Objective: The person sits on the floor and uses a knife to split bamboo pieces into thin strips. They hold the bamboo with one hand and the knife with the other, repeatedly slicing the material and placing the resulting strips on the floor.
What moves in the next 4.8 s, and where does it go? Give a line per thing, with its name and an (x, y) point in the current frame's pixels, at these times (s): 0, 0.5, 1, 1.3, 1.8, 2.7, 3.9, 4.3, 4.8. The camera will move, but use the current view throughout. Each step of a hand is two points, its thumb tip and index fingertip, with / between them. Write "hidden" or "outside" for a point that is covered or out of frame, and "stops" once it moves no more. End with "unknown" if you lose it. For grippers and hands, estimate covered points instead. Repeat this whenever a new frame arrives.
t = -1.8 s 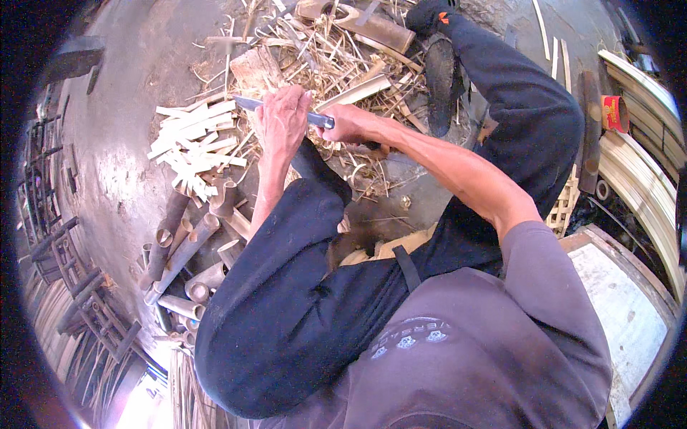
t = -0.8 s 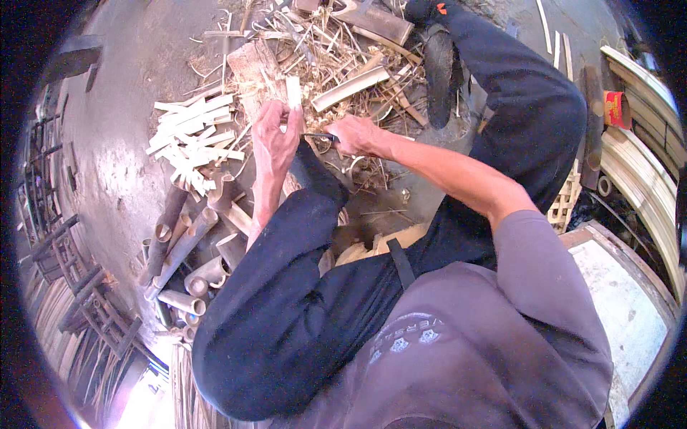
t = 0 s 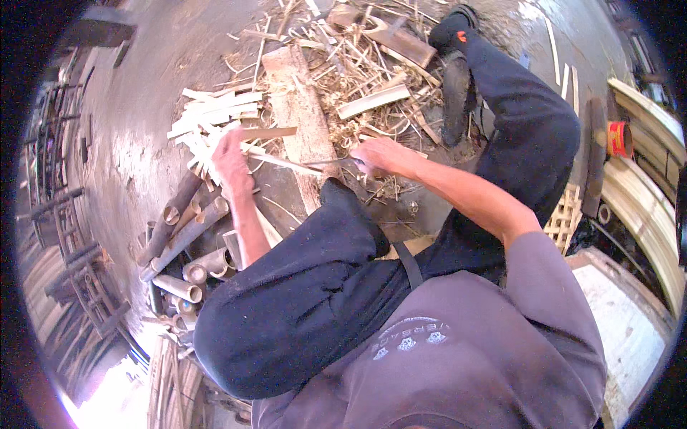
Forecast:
long knife with dark handle: (337, 161) (330, 167) (340, 163) (348, 161) (355, 158) (358, 156) (353, 149) (314, 132) (318, 137)
short flat bamboo strip: (263, 134) (288, 171) (302, 167) (307, 165) (288, 165) hidden hidden hidden hidden
short flat bamboo strip: (284, 164) (274, 179) (274, 179) (274, 179) (274, 179) (276, 175) (293, 149) (315, 147) (323, 142)
left hand: (240, 129)/(242, 127) (275, 170)/(285, 172) (285, 174)/(300, 174) (288, 173)/(301, 175) (259, 184)/(272, 178) (272, 166)/(276, 165) (291, 144)/(283, 135) (324, 145)/(319, 143) (329, 146)/(321, 133)
right hand: (366, 165)/(365, 158) (361, 194)/(351, 171) (361, 190)/(353, 175) (367, 184)/(361, 172) (376, 183)/(372, 173) (378, 181)/(376, 170) (366, 170)/(363, 157) (332, 142)/(330, 156) (333, 144)/(344, 169)

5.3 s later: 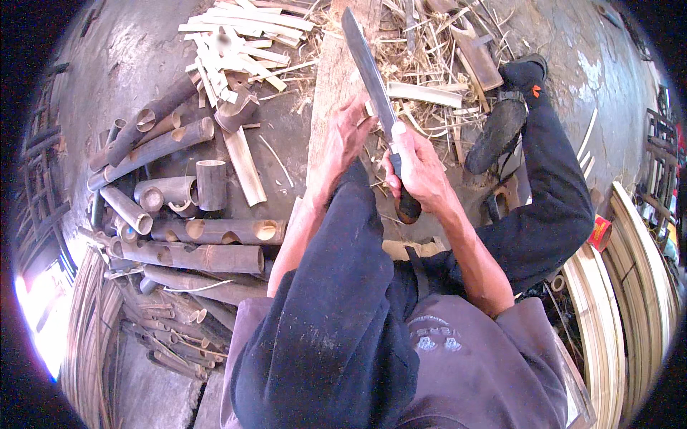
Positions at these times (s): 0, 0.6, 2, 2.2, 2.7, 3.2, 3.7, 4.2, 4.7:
long knife with dark handle: (382, 109) (372, 98) (350, 90) (368, 103) (379, 83) (383, 79) (378, 104) (378, 108) (368, 118)
short flat bamboo strip: (369, 109) (367, 107) (348, 91) (360, 79) (371, 82) (381, 85) (390, 87) (390, 65) (362, 62)
left hand: (375, 120)/(375, 101) (373, 116)/(372, 98) (361, 102)/(347, 81) (369, 87)/(365, 75) (394, 68)/(389, 62) (397, 66)/(393, 60) (399, 75)/(393, 70) (398, 68)/(387, 58) (387, 60)/(377, 61)
right hand: (397, 127)/(388, 152) (388, 134)/(379, 114) (366, 122)/(370, 108) (363, 129)/(368, 109) (379, 108)/(379, 106) (384, 104)/(387, 100) (392, 129)/(390, 128) (385, 137)/(391, 137) (379, 140)/(380, 138)

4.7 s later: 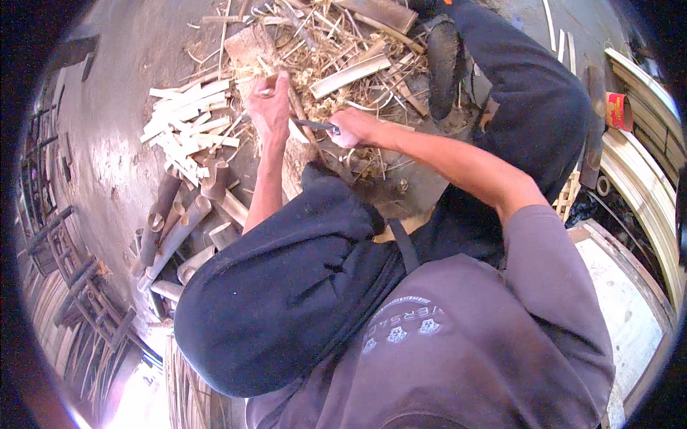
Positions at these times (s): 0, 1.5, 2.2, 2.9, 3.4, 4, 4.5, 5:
long knife with dark handle: (316, 125) (302, 154) (305, 140) (317, 152) (329, 144) (329, 142) (311, 166) (325, 148)
short flat bamboo strip: (268, 90) (216, 175) (183, 173) (274, 154) (280, 152) (270, 153) (281, 154) (281, 160)
left hand: (286, 74)/(283, 79) (223, 170)/(229, 183) (174, 196)/(175, 184) (256, 166)/(263, 162) (263, 166)/(271, 161) (240, 173)/(249, 165) (268, 170)/(276, 170) (269, 170)/(279, 164)
right hand: (335, 138)/(338, 135) (320, 167)/(329, 163) (326, 166)/(320, 132) (339, 178)/(342, 169) (349, 172)/(350, 166) (351, 169)/(354, 167) (342, 187)/(342, 175) (352, 170)/(353, 162)

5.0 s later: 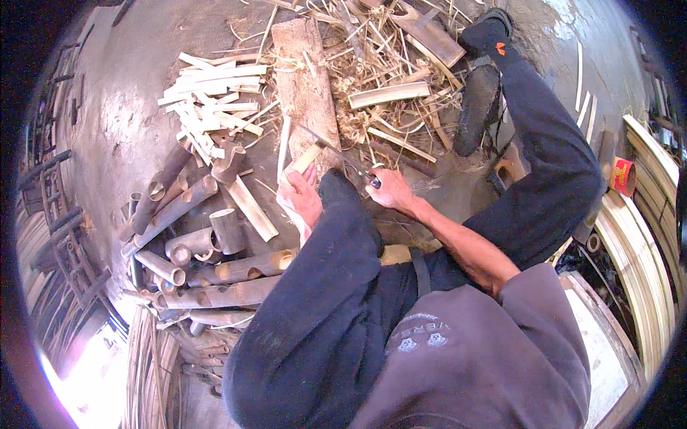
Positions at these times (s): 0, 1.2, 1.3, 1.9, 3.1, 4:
long knife with dark handle: (346, 159) (349, 154) (344, 155) (362, 151) (316, 161) (335, 148)
short flat bamboo strip: (304, 162) (309, 155) (306, 157) (207, 159) hidden hidden
thin pale bamboo strip: (283, 147) (283, 147) (283, 147) (283, 147) (296, 135) (284, 142)
left hand: (291, 170)/(301, 166) (297, 163)/(306, 155) (298, 162)/(307, 156) (220, 159)/(220, 149) (265, 153)/(282, 154) (253, 143)/(262, 146)
right hand: (368, 186)/(370, 178) (372, 186)/(376, 177) (372, 186)/(377, 178) (381, 179)/(385, 171) (333, 179)/(344, 183) (347, 165)/(355, 168)

